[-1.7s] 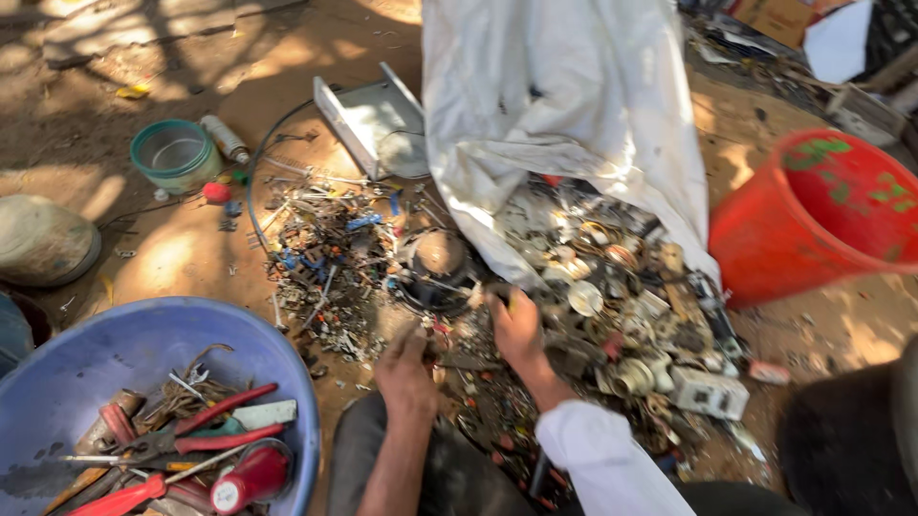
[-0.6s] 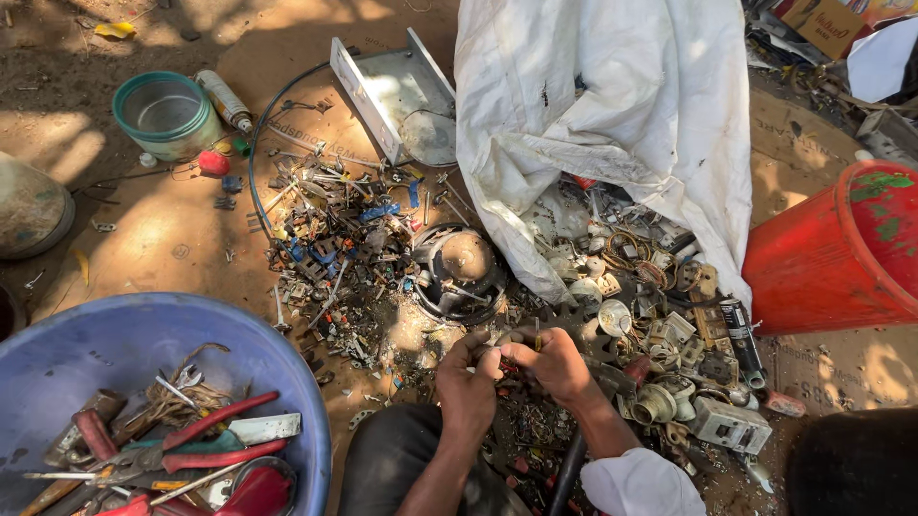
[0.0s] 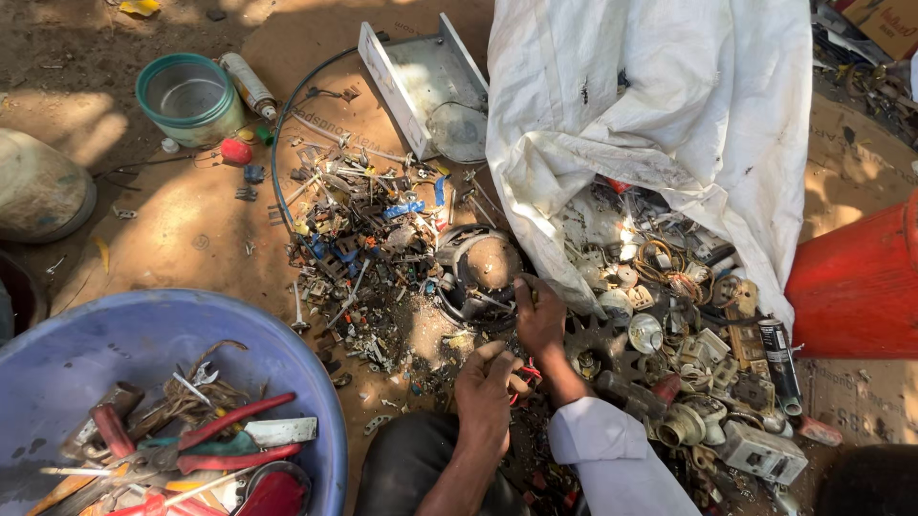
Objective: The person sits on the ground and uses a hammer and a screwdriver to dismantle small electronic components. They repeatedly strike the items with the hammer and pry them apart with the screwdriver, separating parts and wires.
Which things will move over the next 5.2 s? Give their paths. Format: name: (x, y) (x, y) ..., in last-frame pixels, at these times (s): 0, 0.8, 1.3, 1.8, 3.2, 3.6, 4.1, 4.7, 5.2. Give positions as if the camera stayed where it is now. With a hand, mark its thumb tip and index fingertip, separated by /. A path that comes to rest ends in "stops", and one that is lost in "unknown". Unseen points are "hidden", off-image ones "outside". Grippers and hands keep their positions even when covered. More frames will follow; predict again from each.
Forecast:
yellow-handled screwdriver: hidden outside outside outside (615, 514) (604, 510) outside outside outside
small white electrical switch with red wires: (516, 376) (544, 412) (573, 425) (563, 458) (589, 483) (591, 485) (585, 484) (568, 463) (581, 471)
left hand: (506, 358)/(508, 348) (541, 401)/(552, 382) (572, 432)/(579, 415) (558, 412)/(588, 448) (596, 448)/(593, 484) (599, 444)/(594, 483) (591, 436)/(592, 481) (567, 416)/(570, 454) (582, 428)/(586, 465)
right hand: (524, 282)/(522, 280) outside outside outside outside/(611, 480) outside/(604, 507) outside outside outside/(602, 515)

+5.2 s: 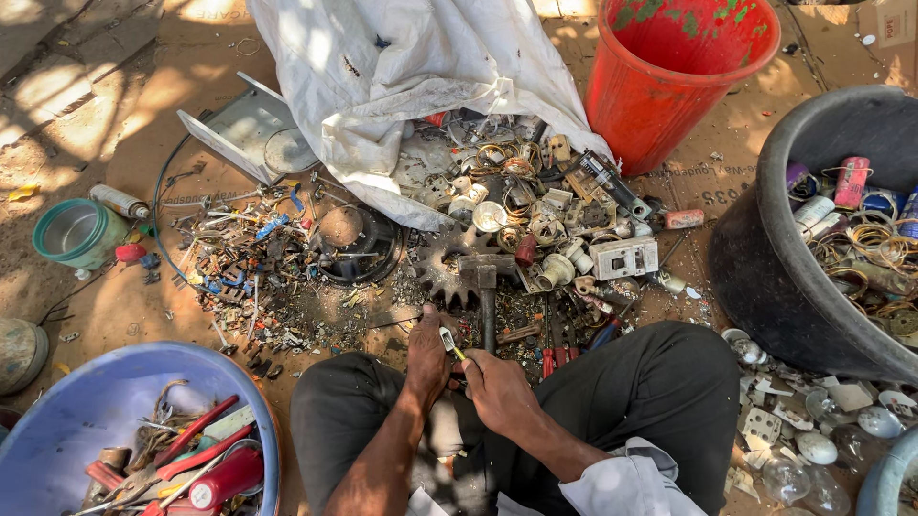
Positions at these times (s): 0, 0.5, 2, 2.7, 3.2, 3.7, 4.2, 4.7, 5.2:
yellow-handled screwdriver: (460, 355) (460, 354) (473, 355) stops
left hand: (427, 306)/(452, 332) (436, 314)/(451, 334) (439, 323)/(446, 349) (448, 324)/(450, 344) (448, 319)/(451, 347) (448, 319)/(452, 346) (452, 318)/(458, 346) (441, 311)/(456, 349) (439, 309)/(459, 332)
right hand: (465, 362)/(464, 357) (470, 360)/(460, 371) (474, 360)/(488, 357) (481, 363)/(492, 349) (481, 363)/(487, 348) (488, 360)/(488, 343) (490, 356)/(487, 340) (491, 360)/(492, 344) (484, 366)/(487, 348)

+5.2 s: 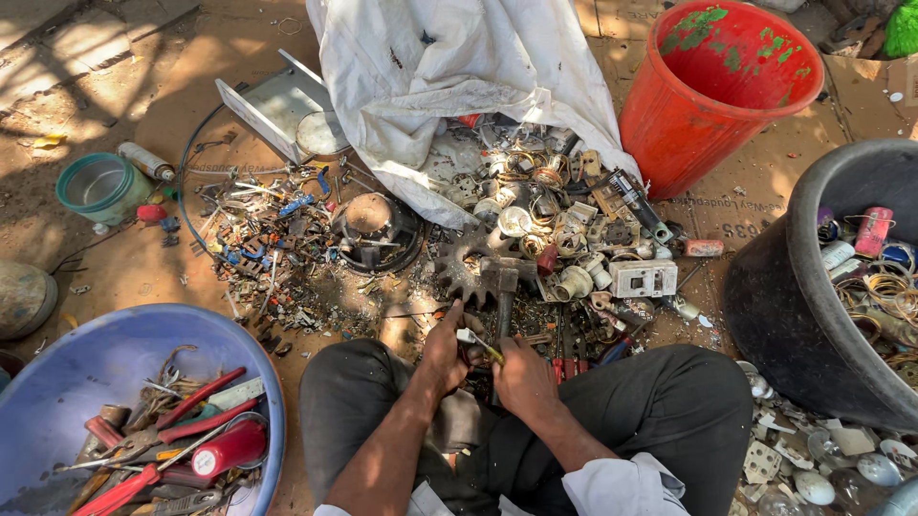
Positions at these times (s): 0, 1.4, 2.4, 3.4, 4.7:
yellow-handled screwdriver: (491, 351) (516, 327) (523, 326) (514, 338) (515, 344)
small white electrical switch with red wires: (466, 335) (469, 338) (490, 335) stops
left hand: (456, 302)/(473, 327) (471, 308)/(480, 327) (491, 336)/(494, 325) (487, 340)/(495, 329) (493, 331)/(500, 321)
right hand: (494, 363)/(498, 346) (493, 334)/(491, 334) (503, 330)/(500, 334) (498, 338)/(500, 334) (501, 328)/(502, 332)

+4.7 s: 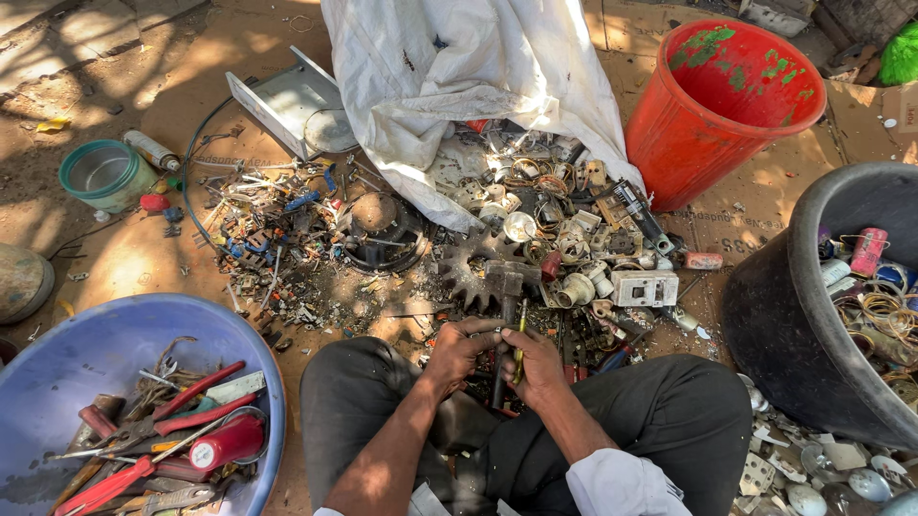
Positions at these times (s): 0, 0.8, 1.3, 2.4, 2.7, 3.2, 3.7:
yellow-handled screwdriver: (519, 348) (522, 349) (520, 343) (507, 341) (513, 335) (518, 326) (529, 320)
small white electrical switch with red wires: (498, 337) (499, 337) (498, 339) (493, 337) (494, 337) (499, 339) (448, 327)
left hand: (499, 335)/(505, 325) (498, 334)/(505, 322) (494, 329)/(504, 324) (493, 332)/(500, 329) (491, 337)/(499, 332) (494, 334)/(502, 330) (443, 310)/(454, 300)

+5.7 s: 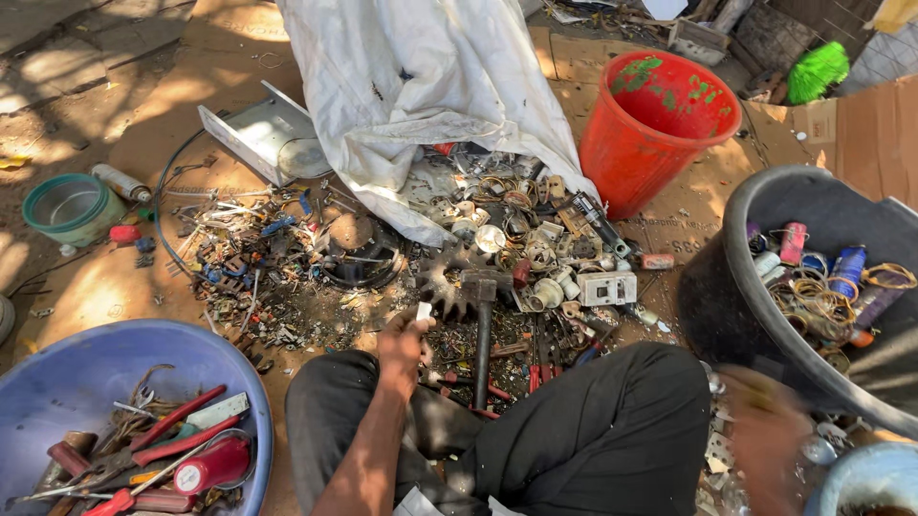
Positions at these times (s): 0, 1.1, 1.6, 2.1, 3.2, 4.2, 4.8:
yellow-handled screwdriver: hidden (630, 334) (527, 377) (507, 391) stops
small white electrical switch with red wires: (423, 312) (539, 382) (494, 379) (486, 384) (458, 367) (469, 371) (469, 373)
left hand: (425, 319)/(423, 306) (532, 373)/(556, 363) (484, 376)/(492, 345) (481, 363)/(489, 361) (463, 353)/(472, 350) (471, 360)/(479, 361) (472, 363)/(478, 364)
right hand: (724, 383)/(719, 375) (596, 339)/(599, 336) (501, 382)/(500, 373) (494, 386)/(501, 372) (502, 386)/(492, 372) (506, 391)/(493, 383) (502, 393)/(509, 368)

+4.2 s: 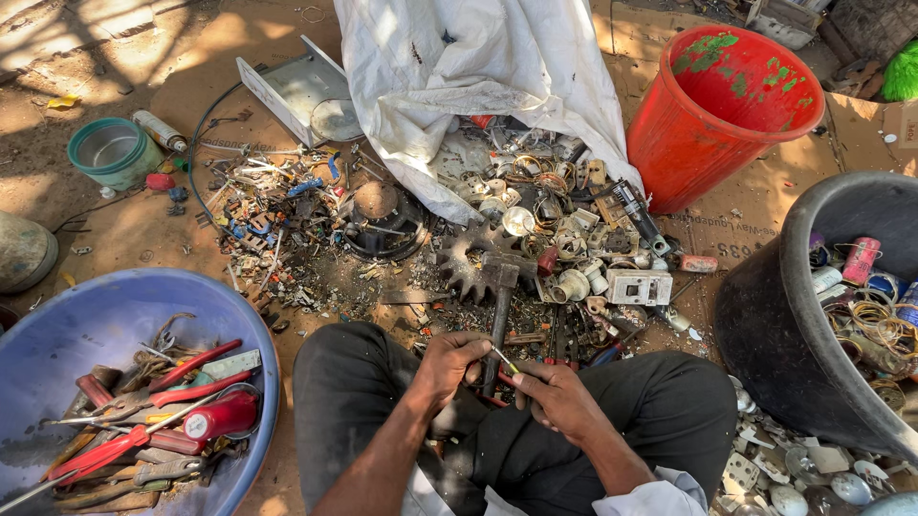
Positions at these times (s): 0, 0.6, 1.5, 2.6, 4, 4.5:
yellow-handled screwdriver: (514, 371) (519, 375) (512, 367) (526, 372) (541, 360) (537, 361)
small white electrical switch with red wires: (483, 354) (483, 356) (482, 353) (482, 353) (508, 357) (509, 357)
left hand: (486, 344)/(494, 345) (488, 346)/(494, 348) (485, 342)/(493, 345) (485, 343)/(492, 345) (501, 358)/(505, 351) (502, 357)/(510, 354)
right hand: (519, 379)/(507, 370) (515, 381)/(525, 356) (515, 378)/(521, 377) (518, 375)/(529, 366) (512, 363)/(513, 359) (514, 361)/(514, 355)

